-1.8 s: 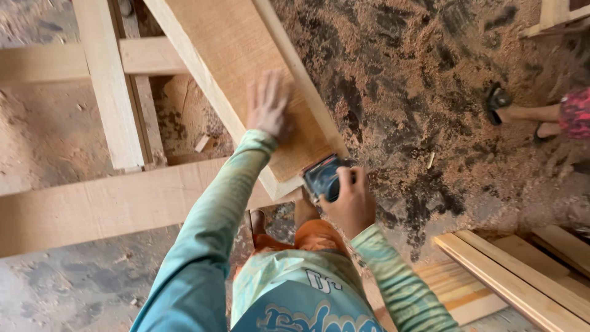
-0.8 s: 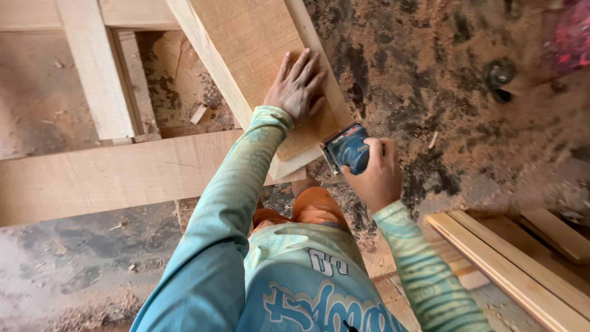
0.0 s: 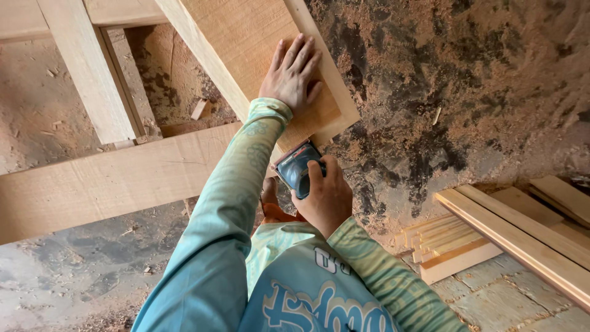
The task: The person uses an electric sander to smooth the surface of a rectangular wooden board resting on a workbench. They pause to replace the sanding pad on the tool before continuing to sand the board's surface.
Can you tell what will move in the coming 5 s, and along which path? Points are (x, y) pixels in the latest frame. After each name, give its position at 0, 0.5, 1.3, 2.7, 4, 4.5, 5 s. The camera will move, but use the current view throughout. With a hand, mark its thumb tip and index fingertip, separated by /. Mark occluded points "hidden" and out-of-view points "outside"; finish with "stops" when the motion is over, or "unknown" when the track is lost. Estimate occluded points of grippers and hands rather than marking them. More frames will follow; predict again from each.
blue electric palm sander: (299, 170) (332, 147) (301, 168) (336, 143) (303, 166) (343, 135) (307, 162)
rectangular raised wooden panel: (251, 41) (251, 49) (255, 47) (259, 55) stops
right hand: (295, 190)/(311, 162) (332, 164)/(349, 141) (301, 187)/(316, 159) (339, 161)/(355, 133) (305, 189)/(318, 162) (346, 155)/(365, 125) (311, 180)/(325, 153)

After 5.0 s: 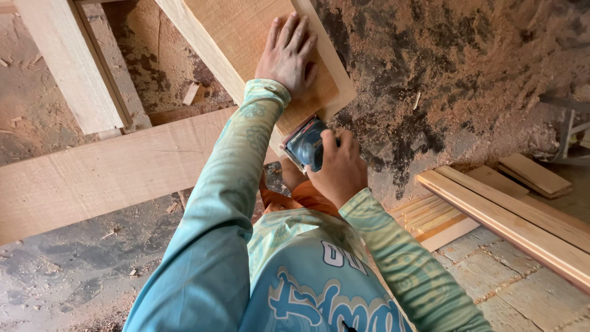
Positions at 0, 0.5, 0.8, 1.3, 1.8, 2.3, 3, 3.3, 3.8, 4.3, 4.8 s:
blue electric palm sander: (306, 145) (305, 142) (319, 132) (347, 116) (301, 149) (335, 122) (299, 150) (310, 141) (336, 120) (325, 129) (317, 137)
rectangular raised wooden panel: (249, 32) (250, 30) (251, 34) (251, 33) (253, 39) (254, 43) (251, 35) (251, 40) (255, 41) (251, 33) (252, 38)
right hand: (310, 164)/(325, 135) (307, 162)/(326, 135) (322, 151)/(341, 124) (347, 134)/(371, 102) (303, 171)/(321, 142) (337, 143)/(356, 113) (303, 171)/(319, 142) (311, 163)/(329, 135) (338, 142)/(358, 111) (328, 148)/(346, 121) (320, 156)/(338, 128)

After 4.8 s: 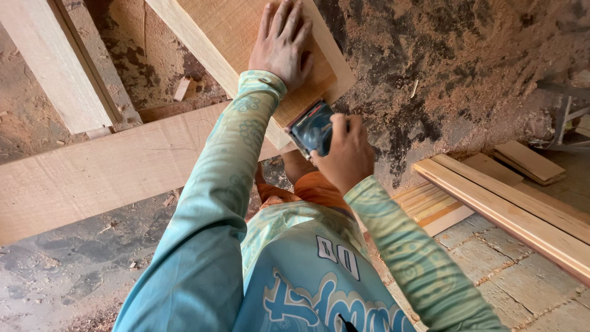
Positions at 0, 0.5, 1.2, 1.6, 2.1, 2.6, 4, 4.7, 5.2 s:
blue electric palm sander: (312, 130) (351, 95) (290, 149) (313, 128) (350, 99) (295, 145) (290, 150) (352, 97) (294, 141)
right hand: (316, 149)/(333, 120) (354, 119)/(374, 80) (292, 173)/(307, 141) (317, 148)/(334, 120) (350, 121)/(373, 85) (298, 166)/(313, 138) (292, 173)/(306, 145) (352, 116)/(376, 79) (298, 165)/(313, 135)

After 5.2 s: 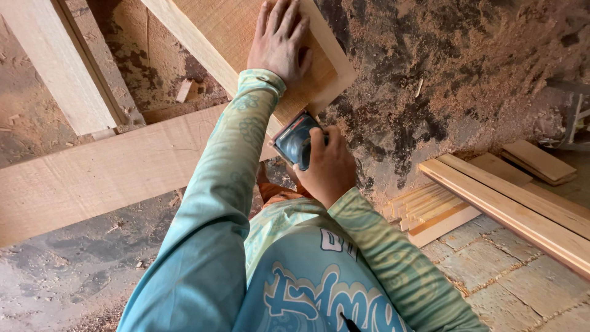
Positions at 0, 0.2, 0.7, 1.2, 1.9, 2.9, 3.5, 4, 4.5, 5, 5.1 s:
blue electric palm sander: (296, 140) (302, 135) (349, 95) (302, 135) (340, 96) (311, 123) (366, 76) (415, 128) (389, 150) (381, 156) (382, 154)
rectangular raised wooden panel: (238, 26) (242, 32) (237, 27) (239, 25) (240, 33) (235, 27) (234, 14) outside (167, 49) (219, 103) (217, 102)
left hand: (309, 52)/(306, 13) (306, 53)/(304, 16) (308, 53)/(305, 17) (309, 51)/(307, 13) (305, 50)/(300, 11) (305, 49)/(301, 8) (307, 46)/(305, 8) (147, 19)/(126, 30) (158, 102)/(164, 94) (264, 128)/(278, 126) (267, 124)/(272, 124)
right hand: (300, 164)/(315, 134) (305, 158)/(322, 128) (352, 117)/(374, 81) (305, 156)/(318, 127) (345, 117)/(364, 78) (318, 141)/(332, 115) (365, 97)/(392, 60) (414, 131)/(444, 121) (391, 156)/(417, 146) (384, 161)/(410, 149) (384, 158)/(411, 148)

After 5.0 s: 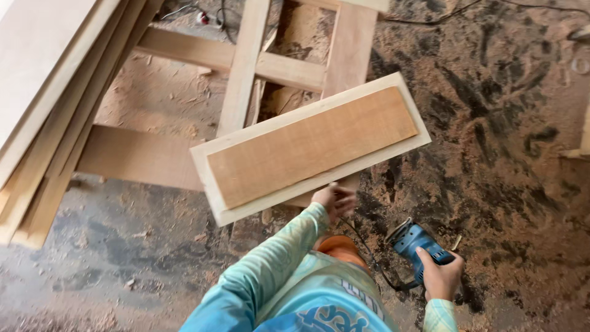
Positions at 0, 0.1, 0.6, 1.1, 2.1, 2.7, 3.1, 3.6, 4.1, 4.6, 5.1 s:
blue electric palm sander: (417, 247) (419, 246) (410, 255) (399, 256) (369, 212) (375, 179) (397, 106) (413, 40) (409, 42) (380, 190) (377, 201)
rectangular raised wooden panel: (312, 148) (312, 145) (323, 143) (306, 166) (351, 94) (352, 97) (358, 90) (359, 89) (359, 75) (357, 97) (353, 98)
left hand: (332, 179)/(341, 184) (338, 175)/(339, 179) (242, 132)/(222, 121) (226, 200)/(220, 207) (296, 172)/(284, 150) (332, 146)/(306, 123) (336, 143)/(308, 120) (340, 142)/(311, 119) (340, 136)/(311, 115) (338, 149)/(310, 128) (336, 151)/(307, 130)
right hand: (418, 250)/(445, 254) (420, 248)/(446, 253) (411, 257)/(437, 262) (398, 261)/(421, 263) (370, 232)/(377, 204) (373, 196)/(380, 173) (396, 121)/(406, 97) (413, 51)/(422, 27) (411, 53)/(420, 28) (379, 207)/(387, 190) (373, 219)/(379, 198)

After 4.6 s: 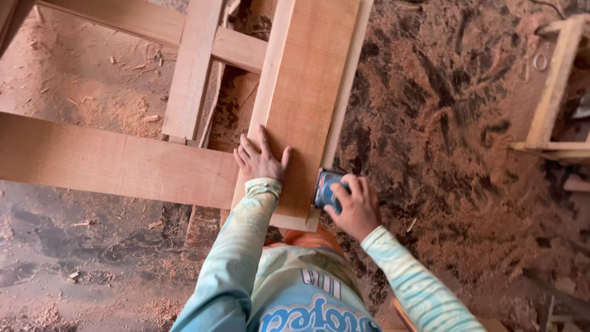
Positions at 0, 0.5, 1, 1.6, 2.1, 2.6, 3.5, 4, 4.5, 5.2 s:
blue electric palm sander: (330, 191) (326, 203) (339, 144) (353, 84) (343, 168) (335, 207) (341, 92) (344, 49) outside (343, 138)
rectangular raised wooden panel: (306, 92) (302, 93) (306, 85) (309, 81) (308, 89) (294, 101) (283, 97) (289, 106) (273, 97) (302, 102)
left hand: (288, 148)/(256, 125) (286, 150)/(254, 128) (289, 146)/(258, 123) (294, 145)/(263, 122) (293, 150)/(261, 128) (281, 133)/(247, 121) (273, 124)/(237, 109) (274, 128)/(235, 115) (256, 133)/(217, 124) (286, 120)/(252, 111)
right hand: (329, 207)/(337, 191) (322, 221)/(329, 200) (337, 161)/(344, 140) (352, 97)/(358, 75) (342, 184)/(348, 165) (329, 225)/(337, 205) (336, 107)/(343, 83) (343, 62)/(350, 36) (362, 4)/outside (340, 153)/(348, 131)

